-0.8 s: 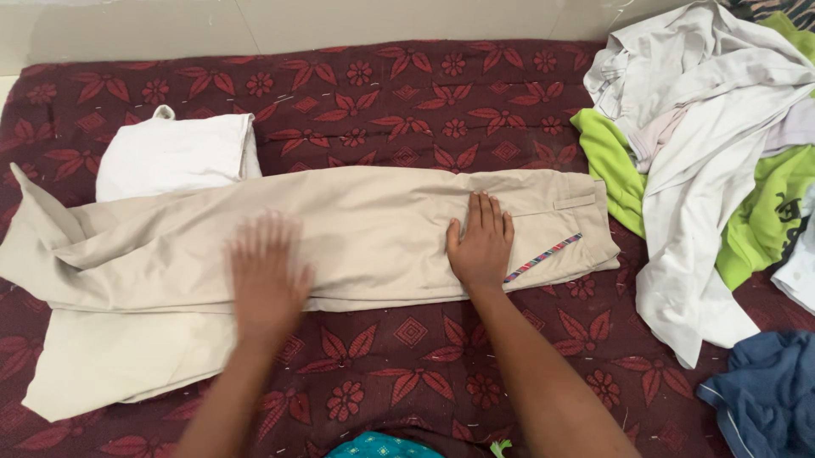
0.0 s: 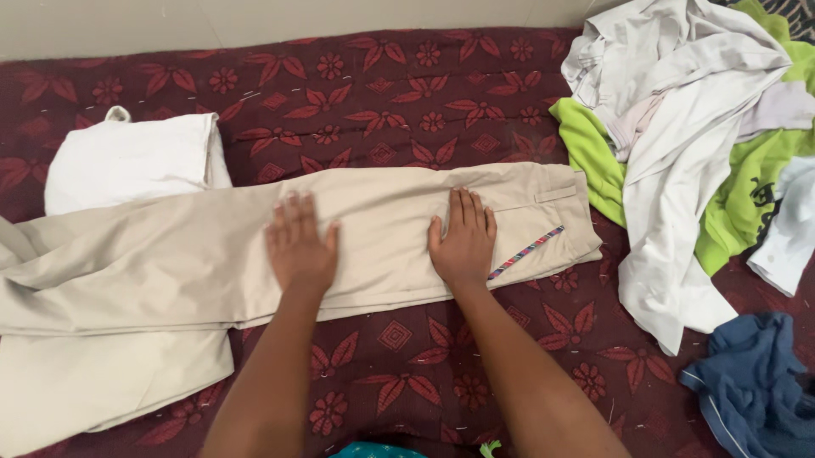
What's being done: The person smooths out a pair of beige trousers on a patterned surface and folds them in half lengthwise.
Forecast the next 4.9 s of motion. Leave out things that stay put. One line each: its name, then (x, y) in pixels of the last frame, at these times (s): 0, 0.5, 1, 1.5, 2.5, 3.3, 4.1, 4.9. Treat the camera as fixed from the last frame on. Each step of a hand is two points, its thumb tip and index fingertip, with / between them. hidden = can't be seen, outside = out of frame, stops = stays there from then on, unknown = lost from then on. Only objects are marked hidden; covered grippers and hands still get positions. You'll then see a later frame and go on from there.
left hand: (336, 223)/(305, 191) (322, 236)/(270, 224) stops
right hand: (437, 219)/(457, 190) (433, 217)/(453, 188) (510, 226)/(538, 188) (563, 210)/(589, 191) (449, 200)/(468, 161) (369, 236)/(388, 196) (513, 210)/(533, 176) (481, 218)/(506, 182)

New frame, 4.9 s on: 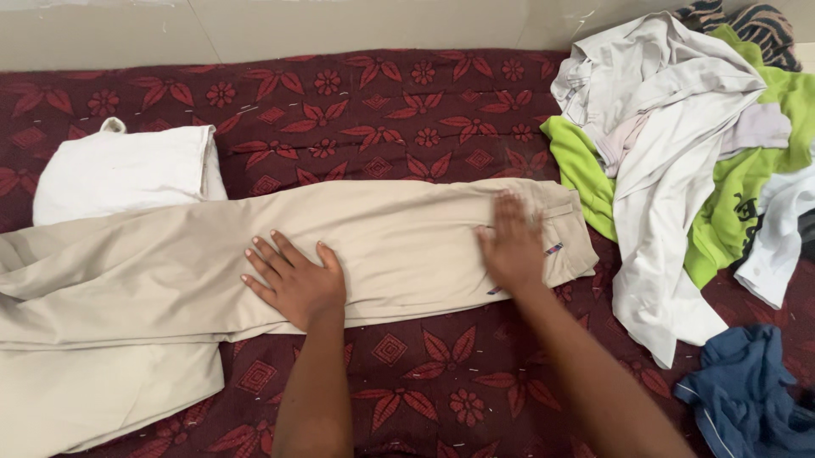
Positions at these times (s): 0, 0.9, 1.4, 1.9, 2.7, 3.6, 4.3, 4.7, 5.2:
beige trousers with striped pocket trim: (290, 258) (295, 256) (297, 257) (326, 253) (318, 254) stops
left hand: (318, 245)/(270, 232) (318, 244)/(271, 230) (319, 245)/(271, 231) (333, 252)/(305, 219) stops
right hand: (476, 229)/(501, 194) (538, 231)/(584, 189) (544, 228)/(583, 180) (589, 206)/(625, 161) (485, 231)/(513, 202) (435, 215)/(456, 182) (376, 252)/(398, 216) (463, 236)/(496, 213) (345, 240)/(356, 202)

